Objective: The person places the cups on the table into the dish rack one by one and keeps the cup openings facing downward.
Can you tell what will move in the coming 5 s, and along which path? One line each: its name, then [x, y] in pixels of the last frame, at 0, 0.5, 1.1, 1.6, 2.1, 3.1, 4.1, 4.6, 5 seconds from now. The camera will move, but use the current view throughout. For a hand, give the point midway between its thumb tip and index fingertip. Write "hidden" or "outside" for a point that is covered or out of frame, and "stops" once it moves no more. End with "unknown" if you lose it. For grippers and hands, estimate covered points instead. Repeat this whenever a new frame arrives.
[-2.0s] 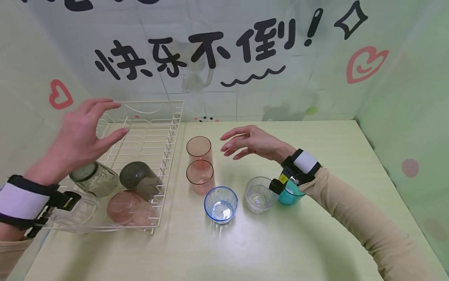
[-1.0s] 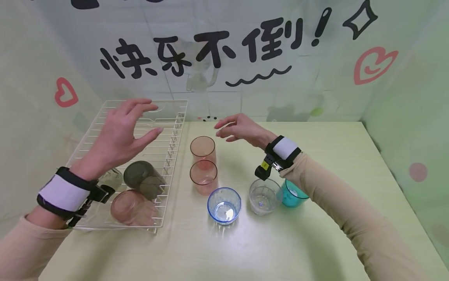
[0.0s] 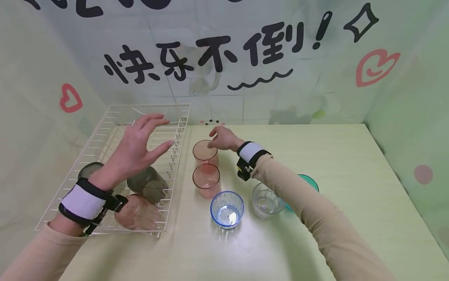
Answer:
translucent pink cup: [206, 154] [205, 154] [207, 153] [210, 151] [212, 144] [198, 123] [191, 133] [190, 132] [185, 132]
left hand: [169, 133] [169, 135] [169, 137] [169, 138] [169, 139] [174, 133] [189, 136] [187, 135] [183, 135]
right hand: [207, 141] [207, 149] [211, 148] [214, 147] [217, 139] [207, 122] [193, 130] stops

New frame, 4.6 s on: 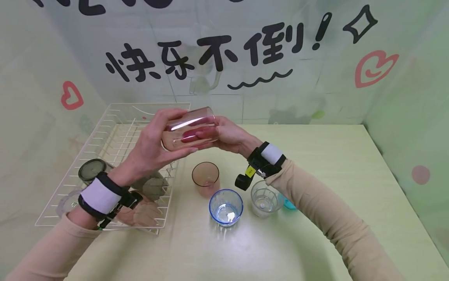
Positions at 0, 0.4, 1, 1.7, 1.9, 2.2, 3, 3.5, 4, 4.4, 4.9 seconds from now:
translucent pink cup: [190, 130] [186, 130] [168, 121] [149, 135] [148, 140] [151, 147] [157, 154] stops
left hand: [188, 133] [183, 133] [164, 125] [149, 134] [149, 138] [151, 144] [156, 151] [158, 151] [159, 151] [160, 150] [159, 148]
right hand: [193, 128] [191, 129] [215, 121] [224, 125] [226, 127] [228, 129] [229, 130] stops

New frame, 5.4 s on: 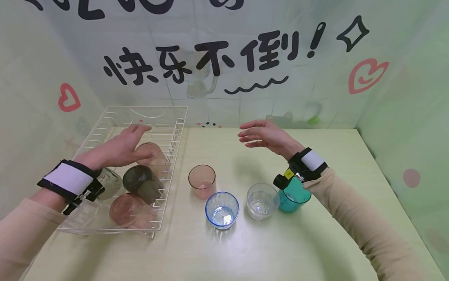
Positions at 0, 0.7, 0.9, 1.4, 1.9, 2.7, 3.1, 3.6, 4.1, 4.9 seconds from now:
translucent teal cup: [293, 197] [293, 197] [293, 197] [293, 197] [293, 197] [292, 194] [293, 194] [293, 194] [294, 193] [297, 178]
left hand: [153, 141] [168, 143] [165, 141] [162, 144] [163, 148] [166, 153] [167, 154] [170, 156] [172, 156] [177, 156]
right hand: [239, 131] [268, 145] [274, 153] [280, 168] [283, 177] [286, 183] [289, 185] [290, 184] [292, 182] [299, 168]

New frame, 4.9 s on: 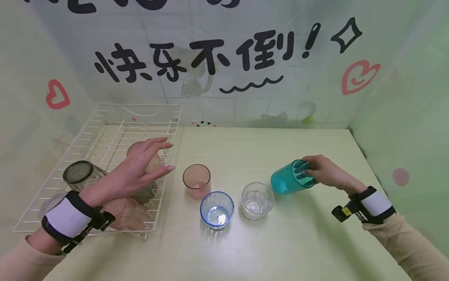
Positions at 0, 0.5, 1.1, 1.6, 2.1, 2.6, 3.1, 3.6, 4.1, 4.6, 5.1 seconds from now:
translucent teal cup: [293, 177] [291, 167] [279, 157] [267, 151] [253, 151] [240, 152] [235, 154] stops
left hand: [171, 156] [173, 156] [183, 153] [196, 153] [207, 155] [218, 157] [224, 158] [228, 156] stops
right hand: [294, 168] [295, 159] [286, 149] [274, 145] [260, 144] [249, 145] [242, 147] [240, 149] [239, 150] stops

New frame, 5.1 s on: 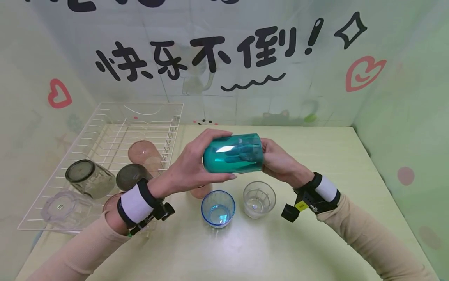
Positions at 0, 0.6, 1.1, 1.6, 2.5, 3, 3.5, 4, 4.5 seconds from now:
translucent teal cup: [234, 154] [229, 152] [210, 142] [181, 122] [157, 110] [147, 111] [147, 117] [147, 123] [152, 129]
left hand: [229, 156] [224, 154] [207, 145] [179, 125] [154, 113] [146, 111] [145, 116] [144, 120] [150, 126]
right hand: [238, 152] [236, 149] [242, 148] [246, 150] [252, 150] [254, 151] [258, 154] stops

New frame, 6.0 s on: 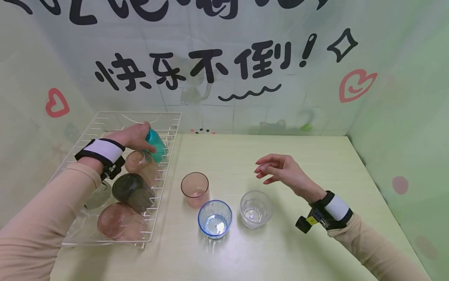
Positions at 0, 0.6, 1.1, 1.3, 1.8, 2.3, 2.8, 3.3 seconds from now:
left hand: [153, 141] [155, 140] [155, 139] [155, 139] [153, 136] [152, 132] [146, 126] [140, 114]

